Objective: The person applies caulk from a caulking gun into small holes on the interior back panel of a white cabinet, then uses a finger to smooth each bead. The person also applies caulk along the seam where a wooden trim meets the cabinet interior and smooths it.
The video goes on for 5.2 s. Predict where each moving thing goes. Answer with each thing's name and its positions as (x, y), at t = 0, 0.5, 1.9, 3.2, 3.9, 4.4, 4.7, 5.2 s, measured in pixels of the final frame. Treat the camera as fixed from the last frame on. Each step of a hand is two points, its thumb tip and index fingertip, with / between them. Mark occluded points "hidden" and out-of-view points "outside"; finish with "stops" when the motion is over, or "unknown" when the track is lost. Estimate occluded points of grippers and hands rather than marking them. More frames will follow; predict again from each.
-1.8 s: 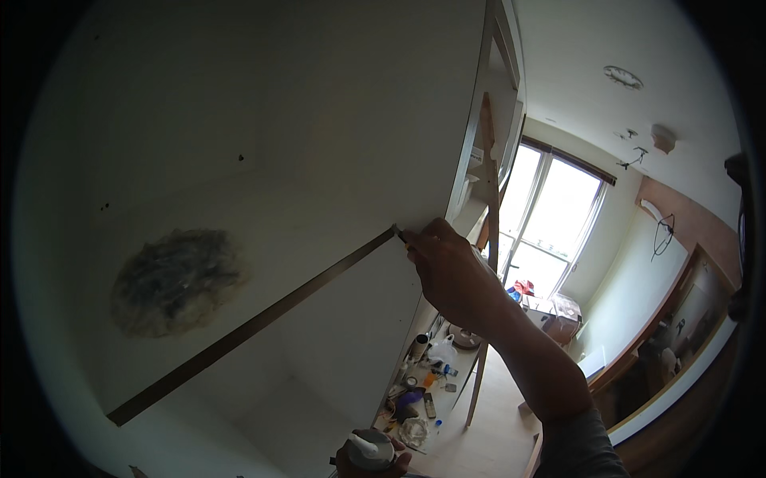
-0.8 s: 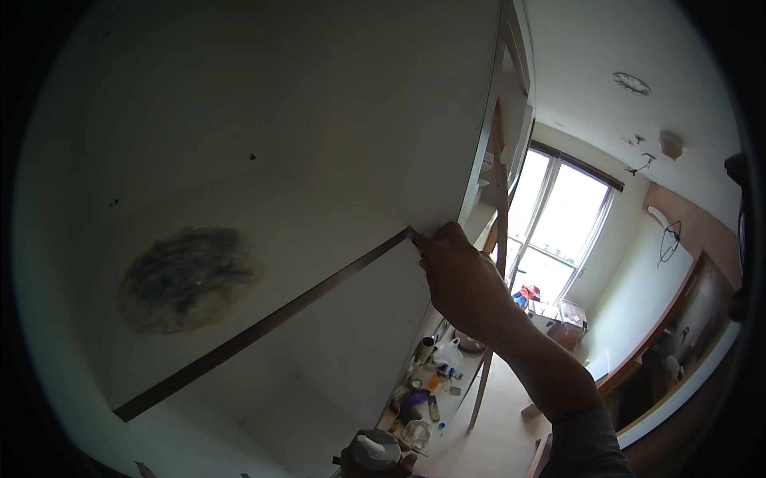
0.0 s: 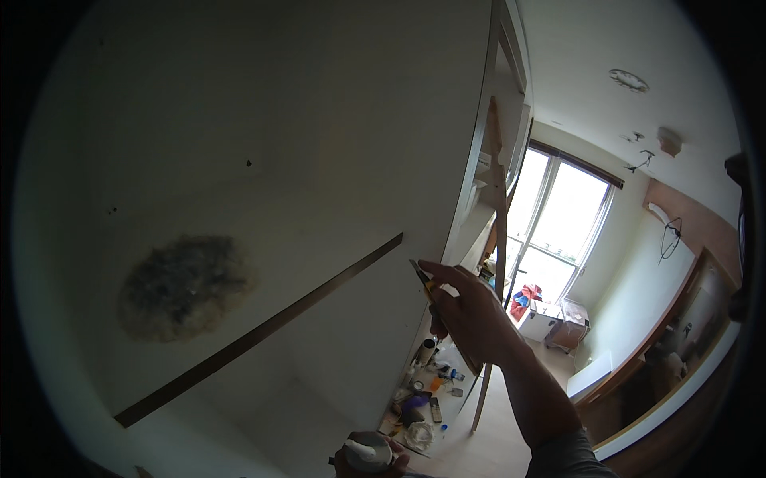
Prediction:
caulking gun with white cartridge: (367, 454) (349, 455) (346, 461) (347, 462) stops
yellow and black utility knife: (430, 288) (425, 297) (420, 262) (419, 259) (424, 255) (421, 260) stops
left hand: (407, 455)/(391, 446) (389, 455)/(358, 439) (385, 465)/(371, 457) (385, 466)/(368, 454) stops
right hand: (439, 288)/(425, 269) (439, 303)/(426, 281) (420, 273)/(420, 261) (422, 272)/(421, 260) (429, 264)/(426, 254) (426, 267)/(422, 256) (426, 265)/(422, 255) (422, 270)/(419, 257)

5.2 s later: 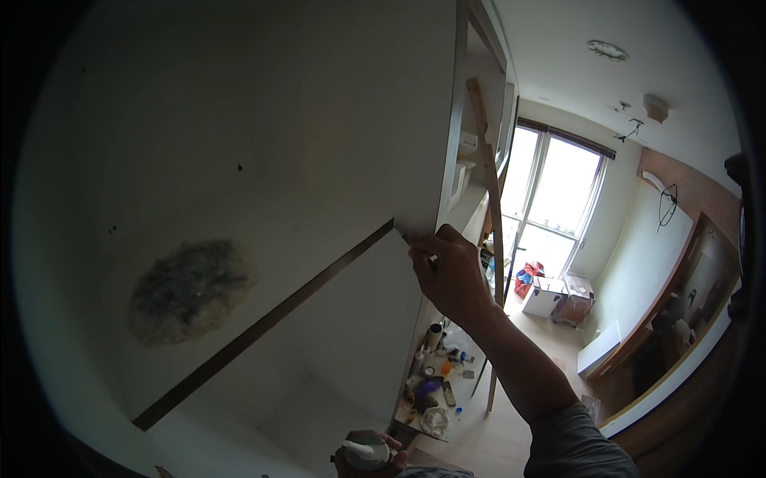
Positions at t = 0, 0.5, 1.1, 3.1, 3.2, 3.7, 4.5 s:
caulking gun with white cartridge: (366, 453) (368, 452) (368, 452) (486, 375) (478, 374) (473, 374) (469, 371)
left hand: (402, 455)/(383, 441) (401, 453)/(383, 441) (401, 454)/(382, 441) (437, 296)/(404, 272) (386, 259)/(364, 241) (379, 250)/(367, 241) (381, 244)/(374, 241)
right hand: (416, 253)/(412, 241) (418, 254)/(412, 243) (418, 254)/(413, 242) (490, 401)/(456, 364) (487, 407)/(453, 362) (487, 405)/(444, 364) (482, 401)/(438, 363)

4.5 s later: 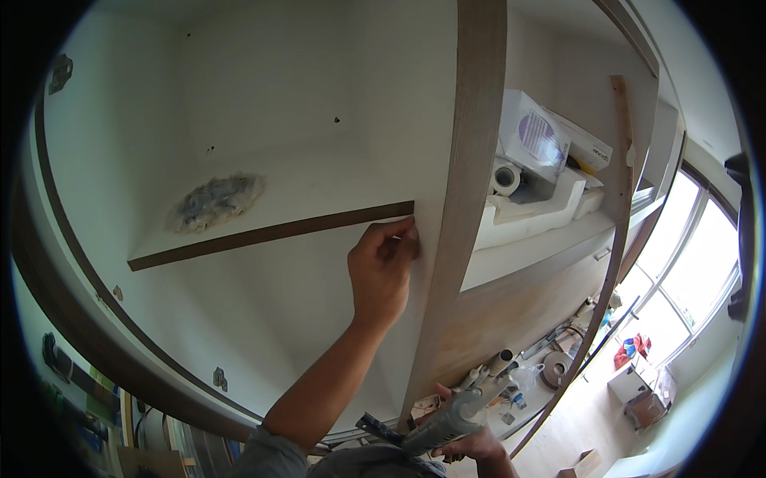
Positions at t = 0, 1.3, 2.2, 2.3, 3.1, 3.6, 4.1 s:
caulking gun with white cartridge: (452, 418) (443, 425) (452, 423) (451, 423) (160, 438) (129, 405) (120, 404)
yellow and black utility knife: hidden hidden hidden hidden (258, 388) (175, 313) (157, 304)
left hand: (413, 229)/(413, 224) (410, 219)/(407, 225) (405, 239)/(409, 232) (402, 267)/(404, 262) (186, 433)/(153, 416) (141, 397)/(112, 385) (134, 395)/(99, 380)
right hand: (431, 456)/(436, 389) (425, 461)/(421, 399) (438, 460)/(435, 406) (436, 451)/(430, 414) (237, 378)/(231, 372) (166, 314)/(159, 286) (155, 310)/(146, 283)

